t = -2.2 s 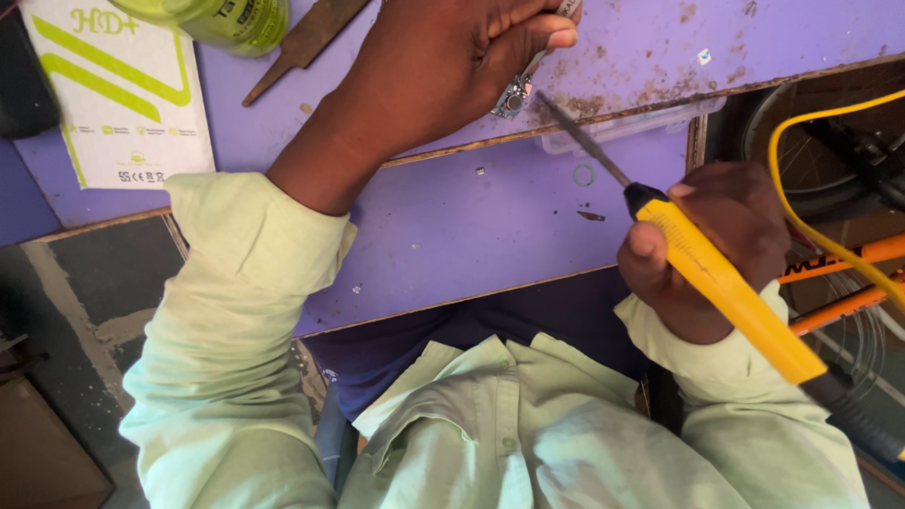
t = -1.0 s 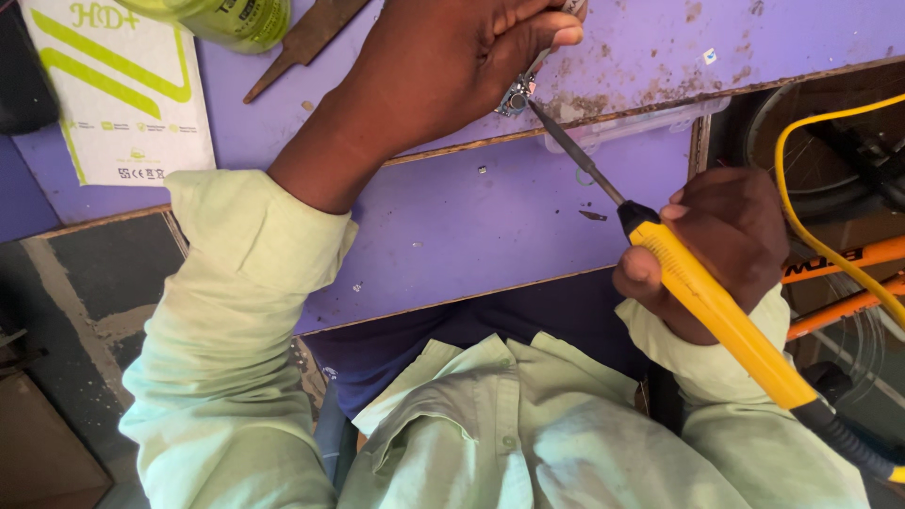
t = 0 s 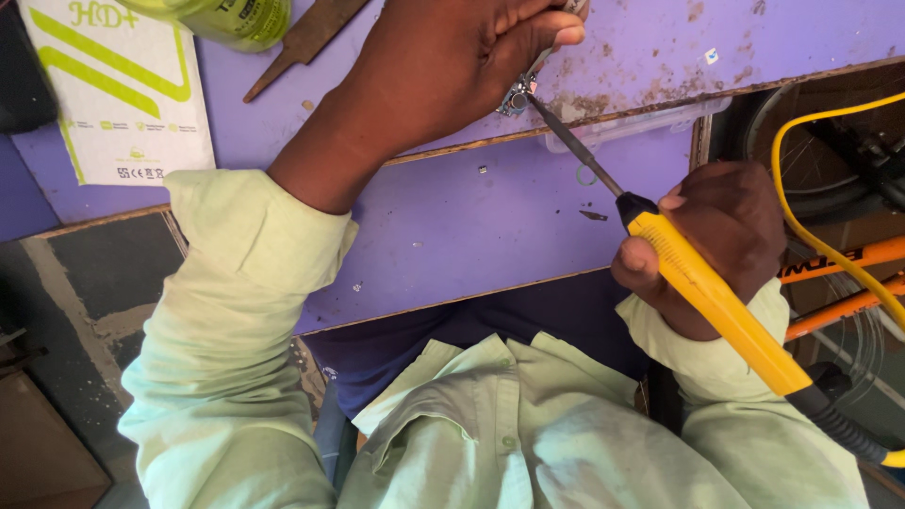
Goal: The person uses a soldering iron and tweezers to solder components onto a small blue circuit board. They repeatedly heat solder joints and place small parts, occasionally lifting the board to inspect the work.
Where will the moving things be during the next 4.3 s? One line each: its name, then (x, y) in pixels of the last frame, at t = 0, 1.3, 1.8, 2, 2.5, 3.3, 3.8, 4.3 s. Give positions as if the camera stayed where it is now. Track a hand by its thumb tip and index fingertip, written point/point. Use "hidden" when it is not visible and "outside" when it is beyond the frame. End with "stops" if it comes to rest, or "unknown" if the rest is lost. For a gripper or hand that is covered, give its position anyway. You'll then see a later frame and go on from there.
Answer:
yellow soldering iron: (672, 256) (683, 262) (677, 255) (684, 265) (714, 276) (691, 277) (669, 262) (678, 264)
left hand: (570, 33)/(536, 34) (572, 32)/(537, 37) (571, 32)/(537, 34) (570, 35)/(542, 33) (569, 26)/(540, 26) (562, 30)/(535, 29) (570, 33)/(547, 28) (569, 33)/(553, 24)
right hand: (612, 236)/(672, 205) (624, 250)/(690, 214) (620, 242)/(679, 207) (625, 252)/(684, 214) (665, 255)/(723, 219) (638, 251)/(695, 226) (617, 243)/(668, 218) (623, 250)/(680, 215)

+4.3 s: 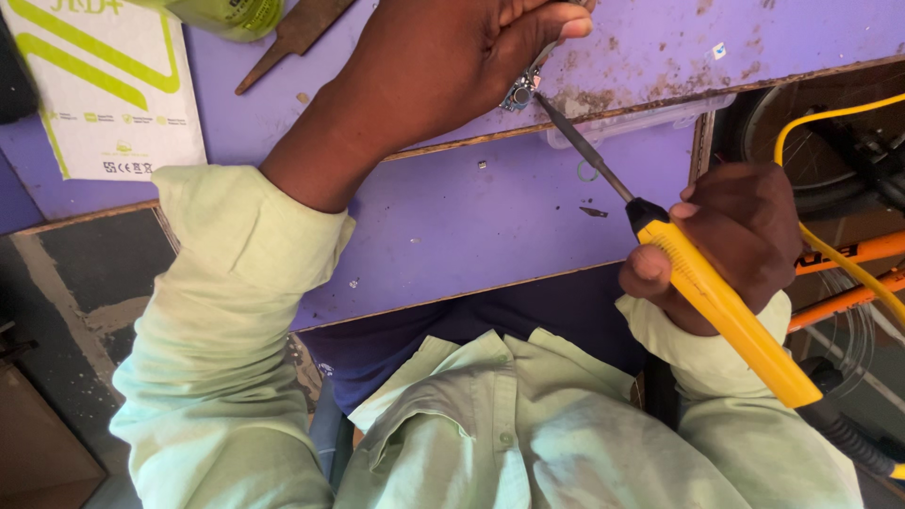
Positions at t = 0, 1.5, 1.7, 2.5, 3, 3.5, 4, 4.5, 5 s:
yellow soldering iron: (683, 263) (687, 254) (703, 263) (711, 275) (756, 296) (821, 290) (795, 248) (729, 271) (711, 278)
metal tweezers: (544, 52) (545, 53) (547, 51) (545, 54) (542, 53) (536, 76) (531, 97) (501, 141) (461, 198)
small blue circuit board: (519, 92) (519, 92) (519, 92) (519, 92) (519, 92) (519, 92) (469, 71) (499, 118) (537, 120)
left hand: (576, 25)/(559, 15) (577, 26)/(561, 21) (571, 27)/(557, 21) (571, 25)/(564, 15) (555, 24)/(555, 17) outside/(449, 30) (546, 118)/(516, 75) (506, 167)/(497, 122) (472, 210)/(464, 179)
right hand: (628, 249)/(686, 213) (631, 241)/(685, 208) (645, 243)/(698, 215) (661, 249)/(706, 223) (725, 291)/(770, 250) (792, 303)/(827, 249) (780, 253)/(810, 209) (699, 276)/(736, 228) (675, 288)/(706, 235)

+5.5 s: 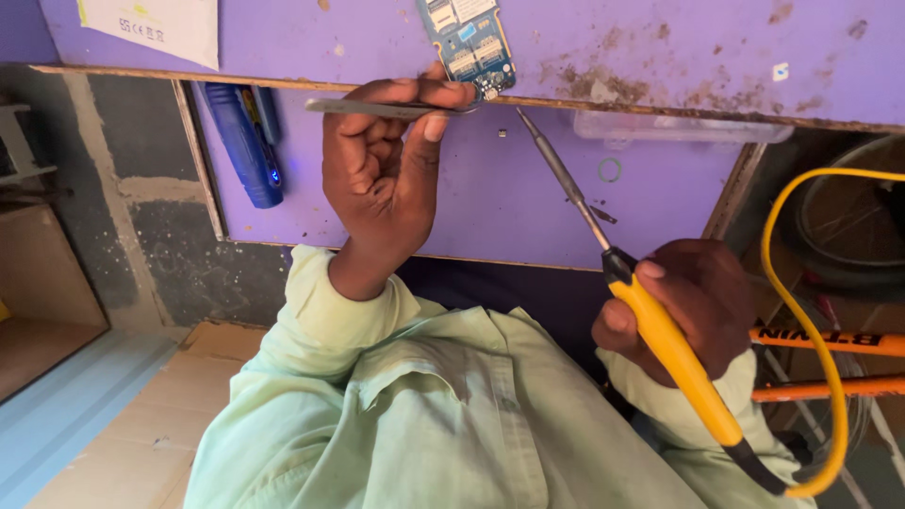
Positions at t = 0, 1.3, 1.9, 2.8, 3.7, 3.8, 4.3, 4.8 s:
yellow soldering iron: (648, 312) (646, 303) (640, 300) (637, 301) (638, 302) (637, 303) (643, 303) (635, 299)
metal tweezers: (389, 109) (404, 121) (404, 114) (401, 108) stops
left hand: (438, 119)/(408, 91) (450, 123)/(430, 95) (449, 120)/(428, 84) stops
right hand: (608, 295)/(655, 266) (613, 281)/(649, 254) (604, 275)/(639, 251) stops

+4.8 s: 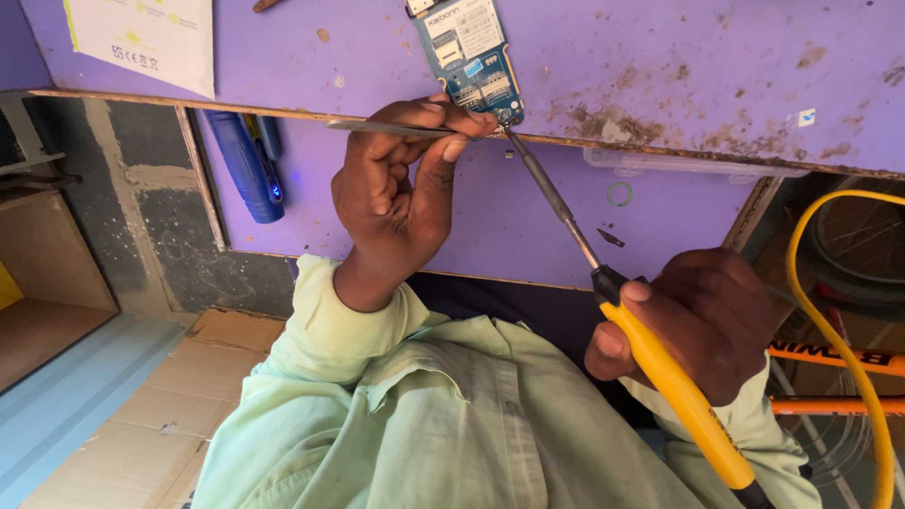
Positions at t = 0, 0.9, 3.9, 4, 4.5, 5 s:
yellow soldering iron: (641, 341) (762, 396) (787, 248) (788, 248) (809, 266) (787, 440)
metal tweezers: (406, 130) (344, 152) (256, 174) (256, 174) (256, 174) hidden
small blue circuit board: (465, 44) (473, 56) outside outside (537, 34) (543, 489)
left hand: (455, 140)/(432, 111) (425, 141)/(393, 109) outside outside (560, 49)/outside (592, 477)/(562, 420)
right hand: (610, 310)/(642, 291) (741, 390)/(797, 349) (857, 257)/(765, 274) (858, 258)/(758, 284) (876, 277)/(801, 259) (680, 467)/(813, 434)

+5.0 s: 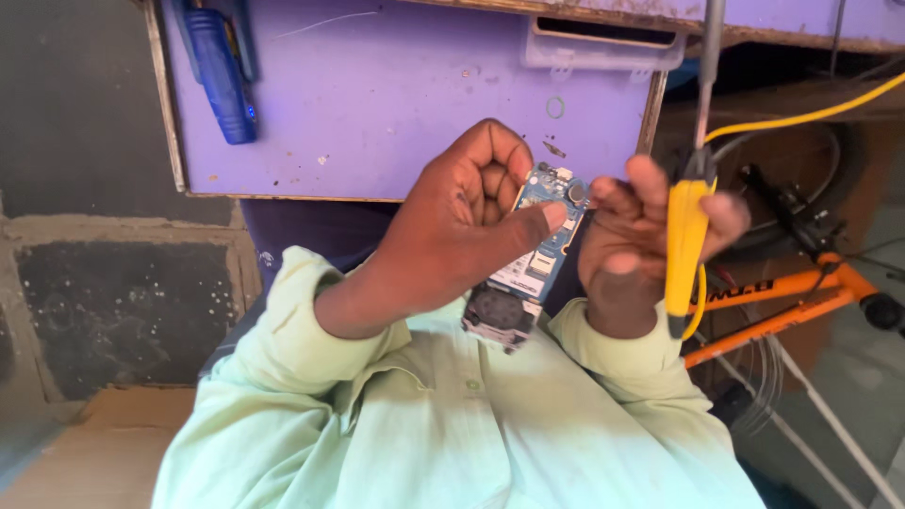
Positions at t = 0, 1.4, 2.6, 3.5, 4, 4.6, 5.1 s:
yellow soldering iron: (690, 205) (683, 242) (685, 248) (690, 256) (691, 258) (683, 257) (658, 267)
small blue circuit board: (529, 254) (522, 296) (526, 302) (527, 303) (527, 303) (536, 256) (517, 252)
left hand: (560, 217)/(529, 182) (538, 267)/(508, 236) (536, 274)/(506, 244) (539, 283)/(509, 247) (535, 284)/(510, 248) (536, 271)/(516, 245) (521, 253)/(519, 239)
right hand: (631, 263)/(706, 203) (588, 284)/(692, 245) (696, 272)/(609, 231) (701, 276)/(612, 236) (698, 281)/(614, 241) (663, 285)/(635, 231) (575, 286)/(632, 240)

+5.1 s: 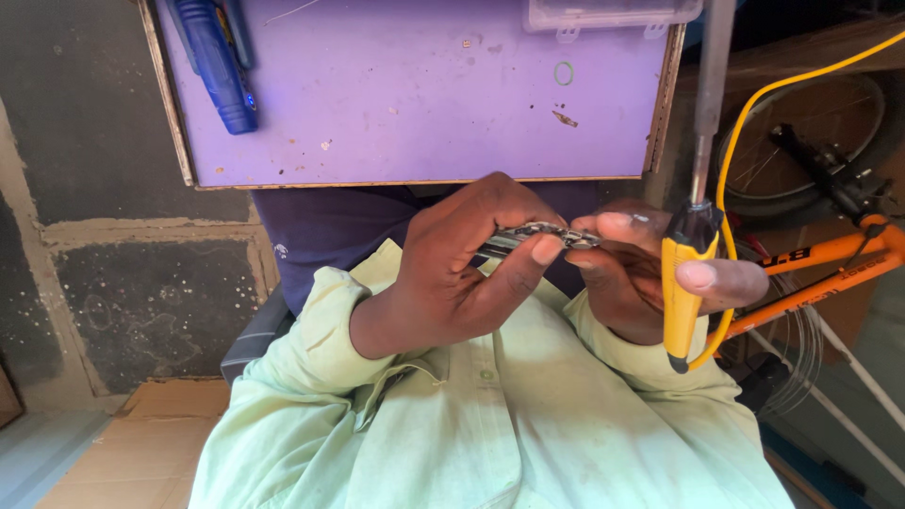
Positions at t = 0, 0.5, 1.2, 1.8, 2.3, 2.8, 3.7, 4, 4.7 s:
yellow soldering iron: (689, 257) (672, 274) (668, 281) (694, 227) (706, 227) (721, 182) (663, 148) (658, 146) (654, 142)
small blue circuit board: (534, 238) (556, 256) (550, 254) (527, 94) outside outside outside stops
left hand: (550, 245)/(548, 228) (551, 256)/(553, 236) (547, 256)/(553, 234) (520, 109)/(524, 67) unknown
right hand: (593, 274)/(664, 227) (660, 296)/(587, 225) (667, 302)/(612, 248) (663, 266)/(703, 223) (698, 244)/(733, 186) (703, 191)/(738, 155) (630, 136)/(653, 104) (626, 136)/(649, 97) (619, 135)/(642, 98)

